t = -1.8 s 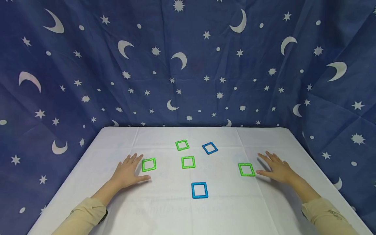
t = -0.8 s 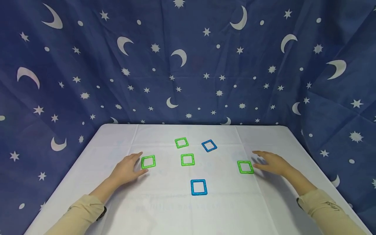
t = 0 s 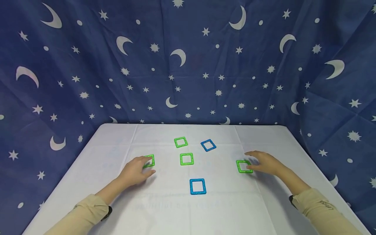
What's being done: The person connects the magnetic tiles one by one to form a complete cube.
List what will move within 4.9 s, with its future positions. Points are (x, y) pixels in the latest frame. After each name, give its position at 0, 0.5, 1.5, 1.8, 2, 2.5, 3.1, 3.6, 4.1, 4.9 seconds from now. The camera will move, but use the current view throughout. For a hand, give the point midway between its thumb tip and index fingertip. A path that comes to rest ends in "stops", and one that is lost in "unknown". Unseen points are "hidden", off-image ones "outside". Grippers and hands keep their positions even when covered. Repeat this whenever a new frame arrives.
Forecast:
green square magnetic tile: (244, 166) (244, 166) (244, 166) (244, 166) (244, 167) (243, 167) (243, 167) (243, 167) (242, 165) (234, 166)
left hand: (153, 164) (164, 168) (184, 181) (187, 184) (188, 185) (191, 187) stops
right hand: (245, 161) (241, 163) (238, 164) (238, 167) (239, 168) (239, 169) (239, 169) (239, 169) (238, 167) (230, 168)

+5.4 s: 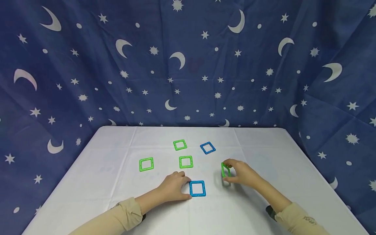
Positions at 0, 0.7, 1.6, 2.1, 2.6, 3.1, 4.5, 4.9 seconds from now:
green square magnetic tile: (226, 172) (215, 174) (207, 180) (206, 182) (207, 183) (206, 181) hidden (206, 181)
left hand: (191, 189) (190, 189) (190, 189) (190, 190) (190, 190) (191, 190) (186, 170) (189, 165)
right hand: (223, 172) (214, 173) (204, 181) (202, 183) (203, 183) (202, 180) unknown

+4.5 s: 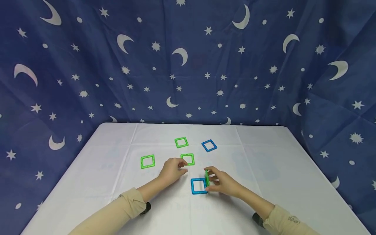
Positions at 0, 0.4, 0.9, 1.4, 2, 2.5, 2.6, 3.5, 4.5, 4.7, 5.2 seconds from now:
left hand: (187, 168) (191, 163) (191, 159) stops

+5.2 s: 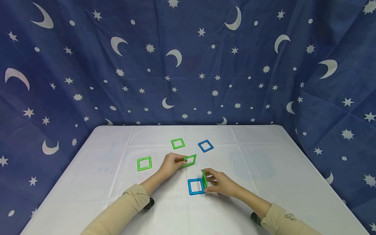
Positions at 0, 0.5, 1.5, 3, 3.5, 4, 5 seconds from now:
green square magnetic tile: (204, 180) (205, 180) (205, 180) (204, 179) (204, 178) (202, 175) (195, 174)
green square magnetic tile: (189, 161) (192, 168) (196, 175) (195, 174) (195, 174) (191, 176) (187, 181)
left hand: (187, 161) (189, 166) (191, 178) (191, 180) (191, 177) (186, 175) (187, 173)
right hand: (202, 180) (202, 180) (202, 181) (201, 180) (200, 179) (201, 175) (195, 174)

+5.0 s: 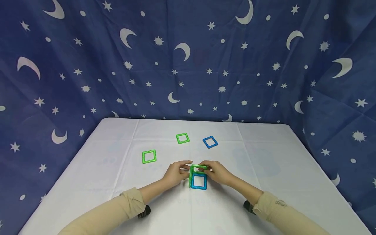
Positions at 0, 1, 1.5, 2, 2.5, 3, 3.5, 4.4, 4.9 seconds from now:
blue square magnetic tile: (199, 181) (193, 182) (190, 183) stops
green square magnetic tile: (199, 170) (188, 172) (185, 172) (181, 172) stops
green square magnetic tile: (191, 176) (185, 182) (183, 184) stops
left hand: (191, 168) (184, 176) (181, 178) (178, 180) stops
right hand: (200, 169) (197, 161) (191, 153) (185, 144) (179, 141) (178, 140) (179, 142) stops

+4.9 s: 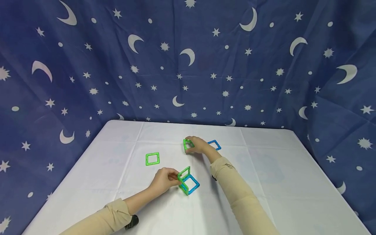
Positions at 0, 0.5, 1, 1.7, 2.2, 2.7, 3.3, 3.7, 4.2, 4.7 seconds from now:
green square magnetic tile: (189, 145) (190, 147) (191, 149) (195, 154) (198, 157) (198, 157) (198, 164) (197, 170) (196, 172) (194, 173)
right hand: (185, 145) (186, 147) (187, 149) (193, 153) (196, 156) (198, 157) (197, 164) (197, 169) (196, 170) (194, 172)

